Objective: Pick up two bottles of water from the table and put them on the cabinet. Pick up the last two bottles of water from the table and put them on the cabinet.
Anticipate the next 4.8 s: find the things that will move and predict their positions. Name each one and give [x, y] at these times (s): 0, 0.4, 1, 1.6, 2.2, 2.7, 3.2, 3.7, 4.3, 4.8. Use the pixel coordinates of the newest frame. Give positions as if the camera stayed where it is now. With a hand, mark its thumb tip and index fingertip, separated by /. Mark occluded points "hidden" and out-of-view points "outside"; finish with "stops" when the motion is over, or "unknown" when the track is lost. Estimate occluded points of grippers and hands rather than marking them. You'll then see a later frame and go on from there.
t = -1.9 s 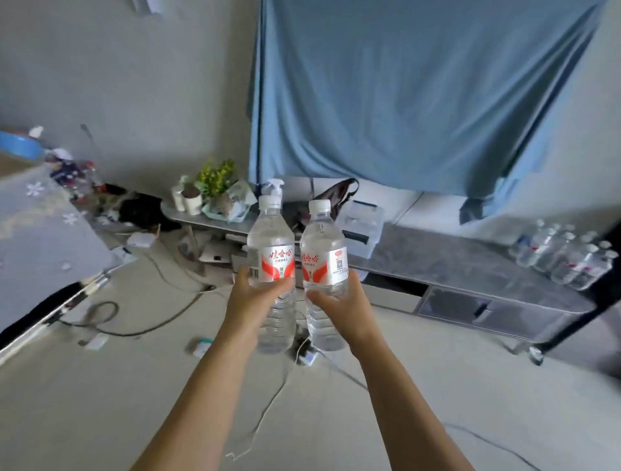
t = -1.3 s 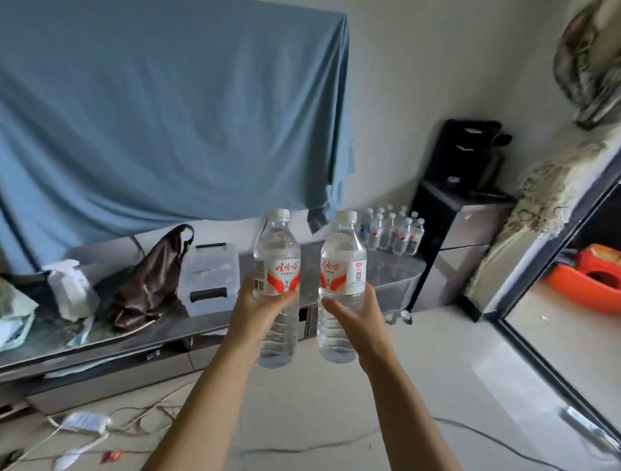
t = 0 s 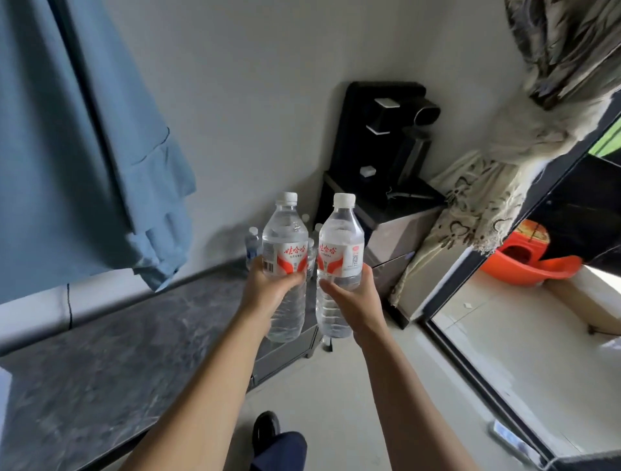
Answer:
clear water bottle with red label: [285, 267] [269, 240] [275, 260] [273, 273] [273, 276] [273, 276] hidden hidden hidden hidden
clear water bottle with red label: [340, 266] [319, 241] [297, 255] [294, 268] [291, 247] hidden hidden hidden hidden hidden
left hand: [308, 277]/[295, 261] [283, 244]/[265, 235] [286, 259]/[275, 257] [281, 275]/[276, 263] [278, 243]/[257, 233] [210, 215]/[197, 205] [45, 354]/outside unknown
right hand: [319, 282]/[342, 264] [309, 258]/[319, 248] [288, 265]/[299, 256] [287, 275]/[297, 267] [294, 239]/[303, 226] [230, 214]/[224, 200] [75, 327]/[39, 315] unknown

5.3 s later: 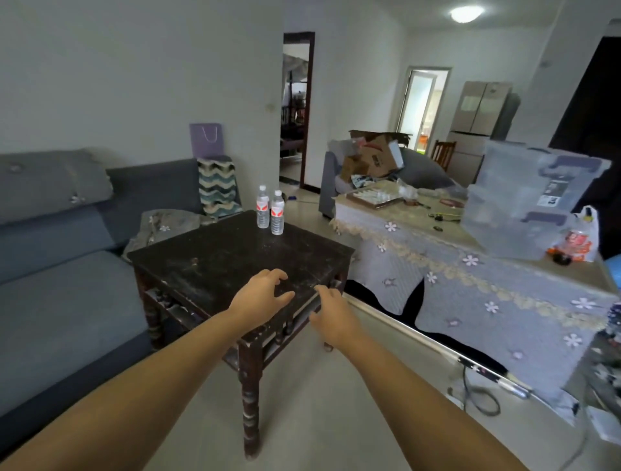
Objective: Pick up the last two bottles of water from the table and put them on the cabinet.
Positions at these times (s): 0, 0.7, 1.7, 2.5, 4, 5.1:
clear water bottle with red label: [263, 208] [263, 208] [263, 208] [263, 210] [345, 219] outside
clear water bottle with red label: [278, 214] [278, 214] [278, 214] [279, 216] [372, 226] outside
left hand: [292, 291]/[284, 275] [292, 228]/[284, 223] [267, 214]/[256, 211] [271, 214]/[259, 212] [353, 222]/[349, 221] outside
right hand: [310, 310]/[315, 285] [308, 235]/[311, 222] [275, 214]/[286, 210] [271, 222]/[280, 215] [360, 230]/[372, 227] outside

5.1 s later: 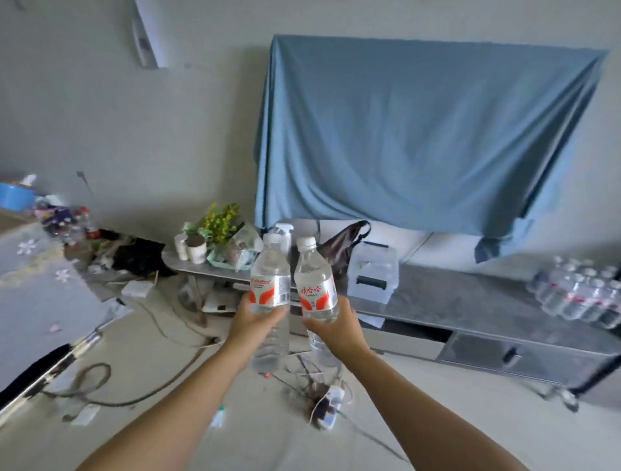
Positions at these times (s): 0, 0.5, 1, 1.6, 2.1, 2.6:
clear water bottle with red label: [270, 301] [498, 301] outside outside outside outside
clear water bottle with red label: [317, 299] [559, 326] outside outside outside outside
left hand: [290, 304]/[276, 293] [513, 313]/[499, 301] outside outside outside outside
right hand: [302, 321]/[321, 302] [533, 333]/[556, 330] outside outside outside outside

